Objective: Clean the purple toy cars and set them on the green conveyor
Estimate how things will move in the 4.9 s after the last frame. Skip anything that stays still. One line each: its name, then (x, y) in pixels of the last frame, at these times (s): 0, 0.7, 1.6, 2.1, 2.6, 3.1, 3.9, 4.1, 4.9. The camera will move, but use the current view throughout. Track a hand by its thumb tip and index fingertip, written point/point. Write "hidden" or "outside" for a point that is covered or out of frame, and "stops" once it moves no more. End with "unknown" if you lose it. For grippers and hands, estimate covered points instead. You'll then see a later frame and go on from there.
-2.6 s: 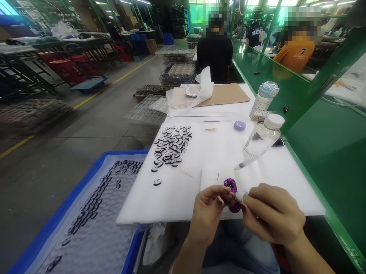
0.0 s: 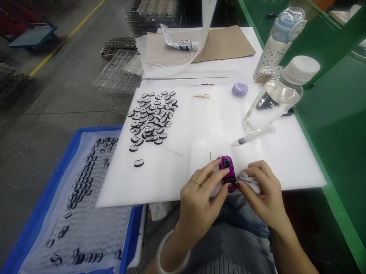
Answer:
purple toy car: (228, 173) (228, 172) (227, 174) (230, 186) (228, 175) (228, 175) (228, 175) (228, 175) (227, 172)
white wiping cloth: (247, 178) (249, 181) (265, 166) (276, 155) stops
wooden toothpick: (210, 156) (210, 156) (210, 156) (226, 169) (247, 185) (241, 185) hidden hidden hidden

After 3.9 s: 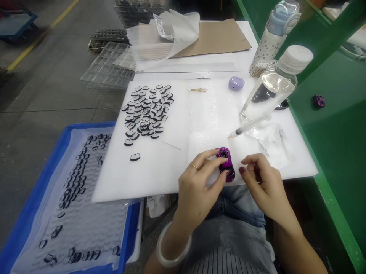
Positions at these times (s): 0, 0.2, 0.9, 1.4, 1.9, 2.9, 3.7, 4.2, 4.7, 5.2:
white wiping cloth: (273, 143) (273, 143) (273, 143) (273, 143) (273, 143) hidden (256, 164) (259, 166) (234, 167) (258, 156)
left hand: (223, 168)/(228, 160) (223, 168)/(228, 160) (222, 166)/(226, 159) (222, 172)/(226, 158) (242, 211)/(244, 226) (223, 180)/(224, 168) (229, 177)/(226, 174) (227, 187)/(224, 166) (229, 175)/(228, 152) (231, 179)/(229, 162)
right hand: (245, 169)/(243, 167) (238, 171)/(236, 173) (237, 170)/(236, 173) (237, 167)/(242, 176) (292, 227)/(277, 243) unknown

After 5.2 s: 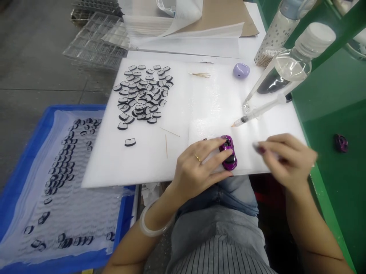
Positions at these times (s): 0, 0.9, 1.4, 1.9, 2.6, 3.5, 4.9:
purple toy car: (228, 152) (228, 153) (337, 163) (351, 194) hidden hidden hidden
purple toy car: (340, 142) (340, 142) (340, 142) outside (233, 158) stops
white wiping cloth: (259, 147) (277, 129) stops
clear plastic syringe: (259, 112) (259, 112) (259, 112) (259, 112) (255, 126) (345, 150) (306, 168)
left hand: (233, 168)/(232, 151) (226, 178)/(223, 154) (211, 162)/(222, 157) (212, 165)/(223, 160) (234, 175)/(236, 158) (235, 167)/(236, 147) (233, 167)/(236, 147)
right hand: (262, 146)/(257, 145) (244, 152)/(241, 143) (333, 169)/(348, 161) (360, 150)/outside (241, 125)/(236, 130) unknown

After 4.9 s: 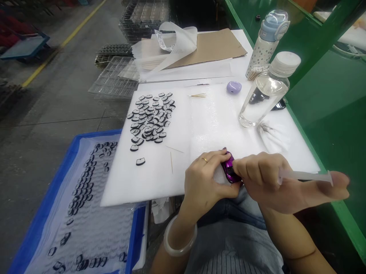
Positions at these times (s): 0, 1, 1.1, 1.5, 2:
clear plastic syringe: (292, 175) (281, 129) (281, 125) (249, 130) (249, 130)

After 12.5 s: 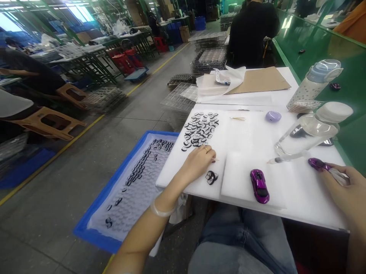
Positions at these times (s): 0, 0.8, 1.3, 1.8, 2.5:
white wiping cloth: (340, 177) (337, 176) (351, 179) outside (349, 116)
wooden toothpick: (217, 159) (223, 147) stops
left hand: (210, 158)/(213, 161) (221, 145)/(223, 145) (198, 167)/(203, 161) (208, 162)/(210, 160) (240, 174)/(246, 182)

